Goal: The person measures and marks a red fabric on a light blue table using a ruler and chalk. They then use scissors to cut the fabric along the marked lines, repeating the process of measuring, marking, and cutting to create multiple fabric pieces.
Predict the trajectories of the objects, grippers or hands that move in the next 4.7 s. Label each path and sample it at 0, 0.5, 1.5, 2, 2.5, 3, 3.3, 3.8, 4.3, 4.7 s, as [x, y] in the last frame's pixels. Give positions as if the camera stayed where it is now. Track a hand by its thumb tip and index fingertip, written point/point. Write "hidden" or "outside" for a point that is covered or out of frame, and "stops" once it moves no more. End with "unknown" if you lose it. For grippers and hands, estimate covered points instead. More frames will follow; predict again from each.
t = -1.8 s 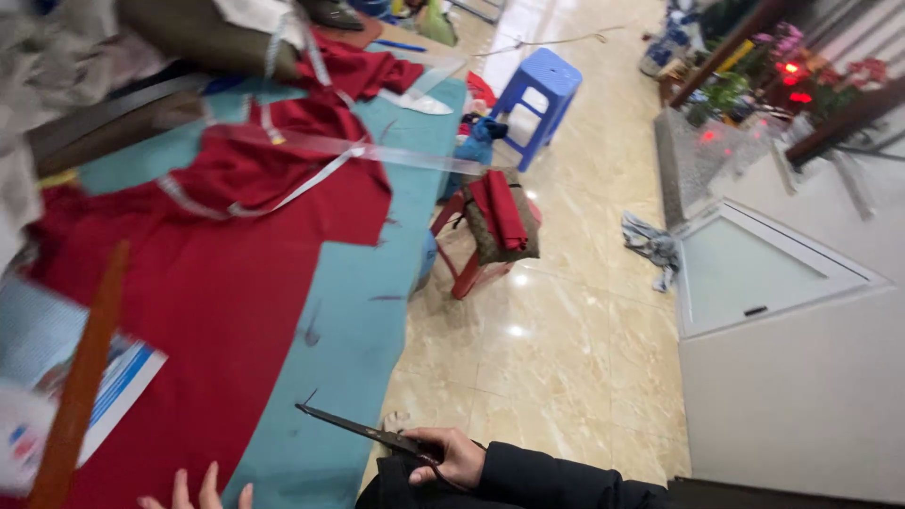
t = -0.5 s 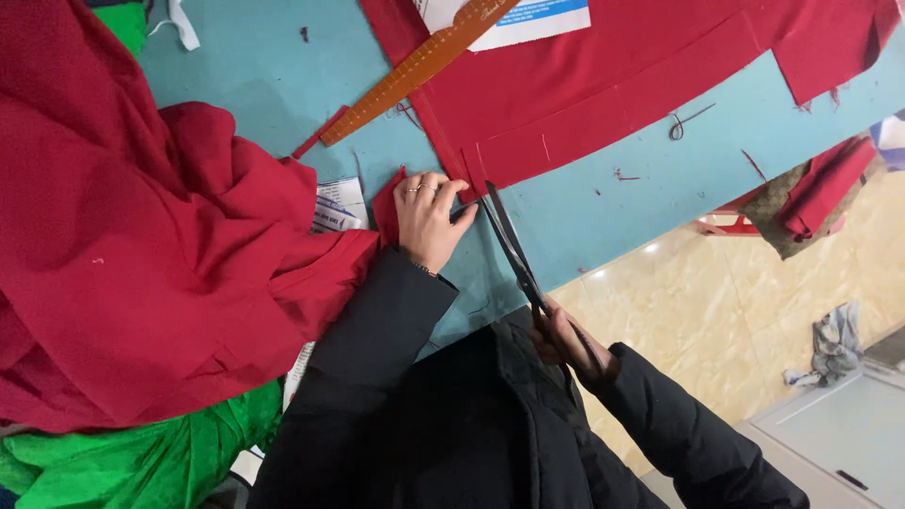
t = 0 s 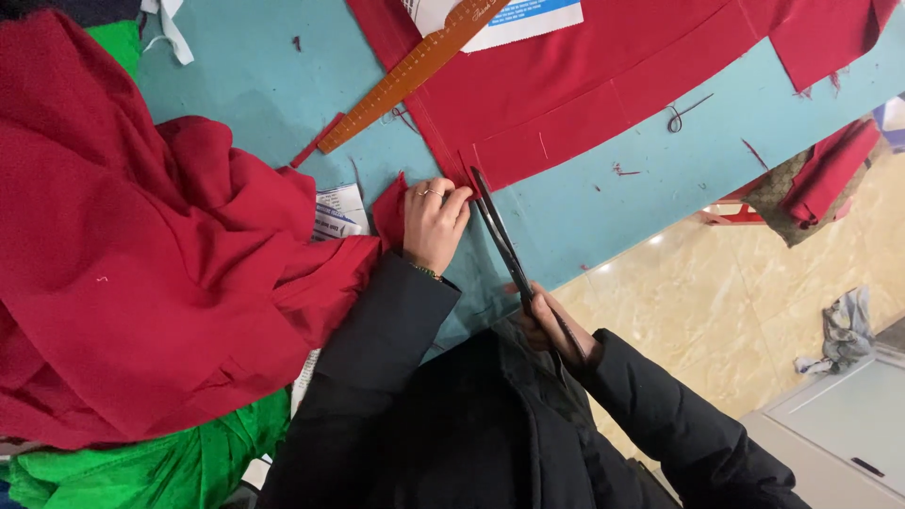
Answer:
large metal scissors: [515, 269] [507, 259] [506, 254] [587, 283] [671, 260] [709, 221] [699, 212] [685, 226] [676, 246] [676, 247]
left hand: [462, 199]/[467, 195] [463, 196]/[469, 195] [463, 195]/[467, 196] [455, 191]/[461, 184] [480, 189]/[484, 177] [633, 182]/[619, 154] [635, 177]/[608, 144] [643, 190]/[625, 144] [652, 203]/[643, 156] [649, 212]/[642, 164]
right hand: [537, 298]/[501, 291] [521, 282]/[492, 285] [516, 268]/[497, 287] [617, 311]/[572, 308] [724, 281]/[657, 278] [782, 234]/[702, 248] [772, 226]/[693, 242] [747, 244]/[676, 251] [733, 267]/[663, 270] [737, 272]/[661, 270]

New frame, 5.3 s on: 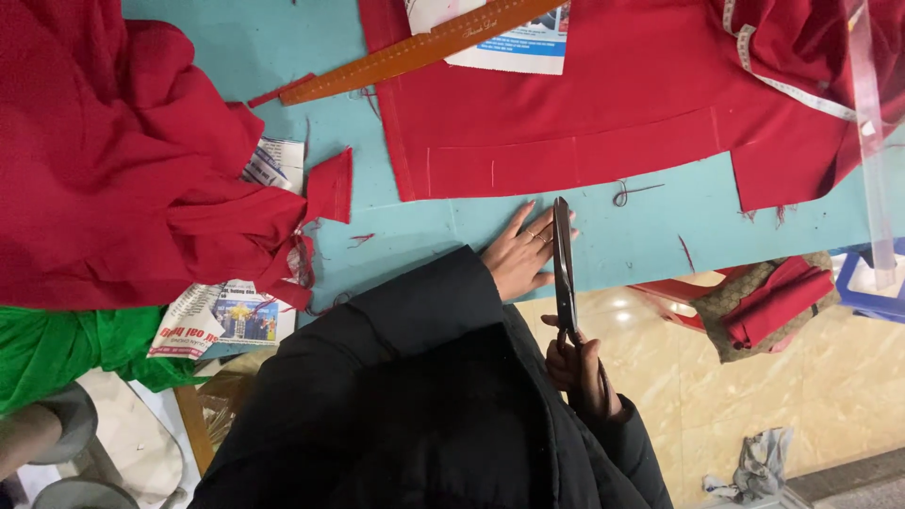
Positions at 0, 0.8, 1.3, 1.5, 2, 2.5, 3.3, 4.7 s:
large metal scissors: [567, 301] [552, 289] [572, 288] [613, 272] [791, 103] [840, 91] [803, 117] [803, 117]
clear plastic ruler: [875, 113] [875, 113] [875, 113] [875, 113] [875, 113] [875, 113] [850, 92] [850, 156]
small white tailor's chalk: [869, 127] [869, 127] [869, 127] [869, 127] [869, 127] [869, 127] [836, 129] hidden
left hand: [560, 281]/[573, 229] [419, 205]/[408, 183] [399, 186]/[391, 185] [392, 177]/[384, 176] [507, 217]/[503, 207] [566, 214]/[560, 204] [548, 233]/[545, 224] [505, 249]/[500, 242]
right hand: [599, 342]/[541, 320] [587, 330]/[532, 309] [580, 330]/[530, 306] [611, 309]/[570, 290] [718, 155]/[762, 121] [759, 150]/[794, 111] [831, 125]/[847, 131] [840, 207]/[828, 224]

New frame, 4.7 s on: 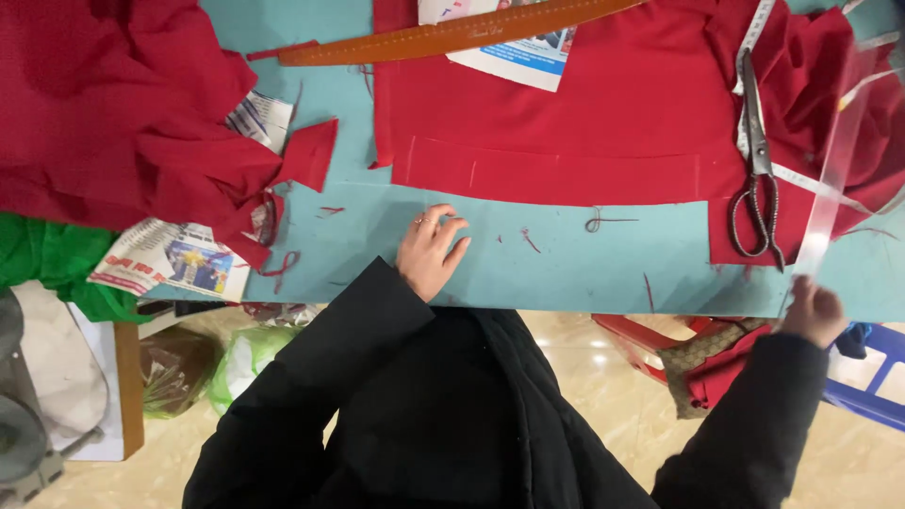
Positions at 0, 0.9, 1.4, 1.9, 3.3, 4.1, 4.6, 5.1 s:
clear plastic ruler: [823, 219] [541, 281] [544, 277] [547, 277] [543, 278] [544, 289] [541, 297] [778, 195]
small white tailor's chalk: hidden [528, 329] [524, 331] [589, 226] [573, 206] [542, 289] [524, 339] [739, 263]
left hand: [466, 235]/[463, 227] [545, 229]/[555, 168] [547, 234]/[552, 168] [547, 232]/[558, 168] [544, 239]/[553, 175] [546, 239]/[552, 175] [549, 238]/[566, 170] [558, 269]/[571, 213]
right hand: [807, 268]/[794, 284] [524, 323]/[526, 332] [524, 326]/[525, 335] [583, 228]/[596, 224] [568, 209]/[577, 204] [573, 246]/[577, 249] [525, 338]/[523, 341] [741, 260]/[742, 272]

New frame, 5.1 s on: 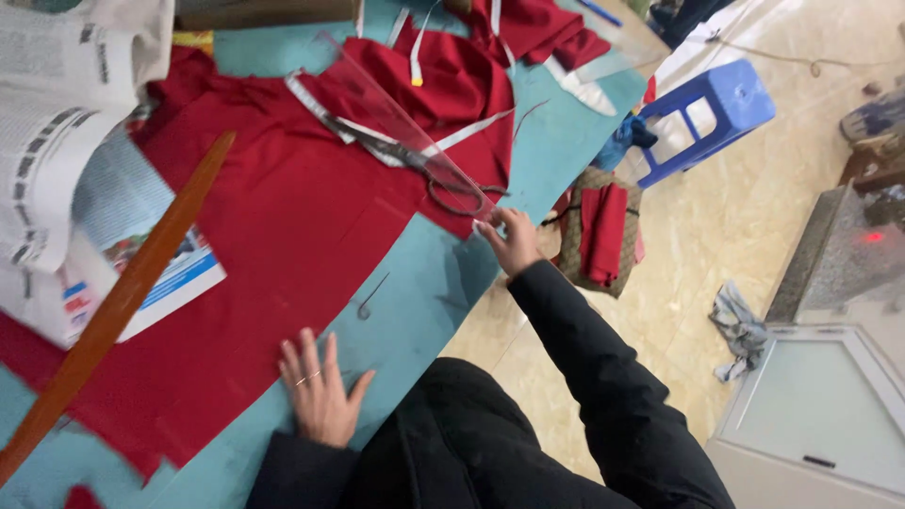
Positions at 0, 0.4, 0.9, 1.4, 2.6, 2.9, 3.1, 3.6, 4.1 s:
large metal scissors: [410, 158] [410, 158] [414, 159] [411, 158] [361, 390] [361, 397] [381, 386] [444, 274] [421, 197]
clear plastic ruler: [441, 173] [462, 123] stops
small white tailor's chalk: [478, 226] [485, 140] stops
left hand: [373, 371]/[329, 336] [358, 360]/[309, 337] [358, 345]/[309, 329] [353, 345]/[306, 334] [293, 446]/[278, 436] [290, 453]/[276, 440] [297, 448]/[283, 434] [368, 354]/[354, 343] [359, 325]/[349, 317]
right hand: [476, 223]/[487, 227] [487, 137]/[489, 132] [466, 208]/[468, 175] [460, 188]/[464, 156] [403, 416]/[396, 379] [406, 422]/[396, 397] [421, 410]/[410, 388] [465, 302]/[465, 288] [433, 227]/[441, 198]

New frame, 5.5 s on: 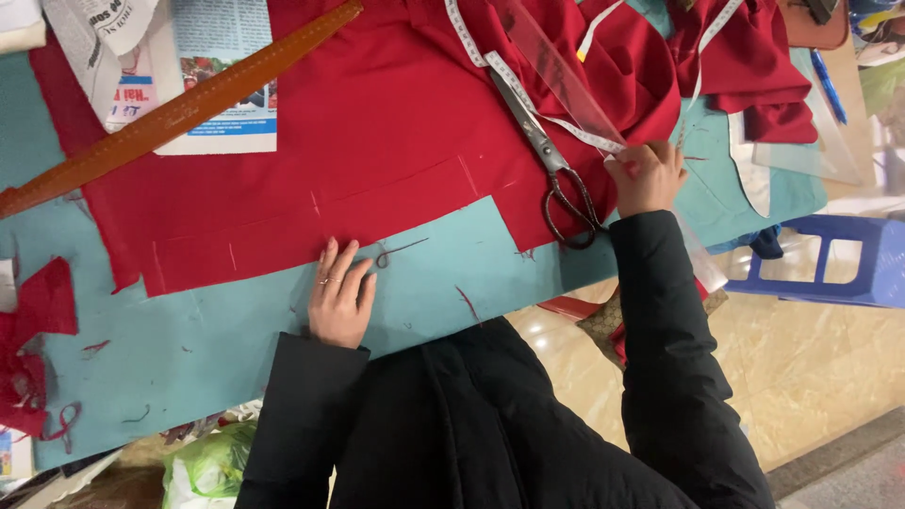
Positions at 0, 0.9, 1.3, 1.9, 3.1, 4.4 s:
clear plastic ruler: [611, 141] [397, 314] [350, 338] [342, 341] [323, 343] [323, 346]
small white tailor's chalk: [611, 160] [424, 366] [386, 394] [369, 401] [385, 347] [392, 224]
left hand: [374, 270]/[371, 260] [318, 284]/[297, 250] [353, 308]/[338, 255] [354, 310]/[332, 253] [350, 318]/[316, 259] [348, 322]/[320, 252]
right hand: [607, 164]/[623, 160] [424, 361]/[429, 361] [387, 389]/[396, 393] [372, 396]/[380, 400] [387, 343]/[397, 344] [398, 223]/[409, 221]

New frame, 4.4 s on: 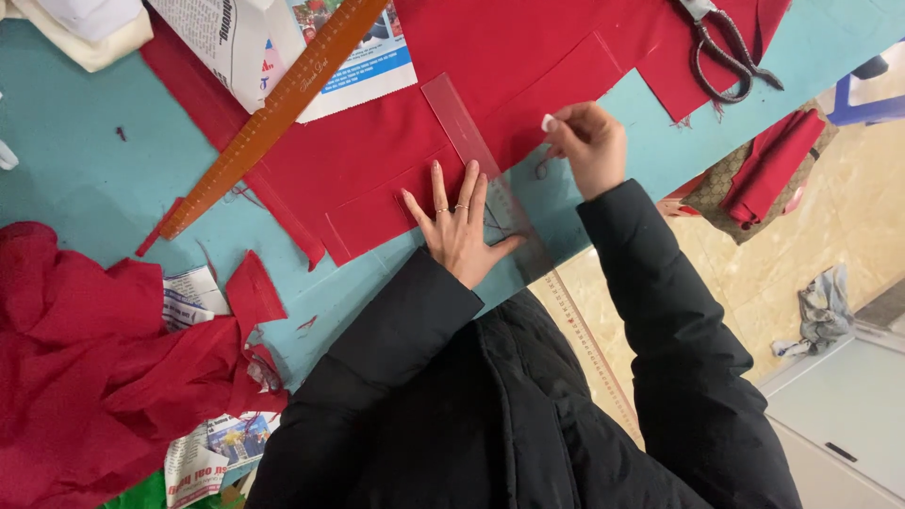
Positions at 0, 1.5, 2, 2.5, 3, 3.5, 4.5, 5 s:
clear plastic ruler: [534, 257] [536, 253] [535, 254] [532, 250] [537, 256] [544, 264] [651, 73] [587, 156]
small white tailor's chalk: [547, 123] [526, 117] [494, 134] [467, 106] [512, 169] [563, 157] [664, 133] [631, 162]
left hand: [519, 238]/[483, 173] [523, 238]/[481, 175] [531, 235]/[479, 179] [526, 241]/[484, 180] [524, 238]/[482, 179] [529, 239]/[485, 179] [506, 267]/[477, 230] [501, 244]/[488, 232]
right hand: [546, 122]/[555, 117] [528, 112]/[534, 119] [498, 133]/[499, 127] [473, 107]/[473, 104] [517, 171]/[517, 165] [523, 189]/[530, 190] [665, 128]/[668, 132] [632, 160]/[638, 152]

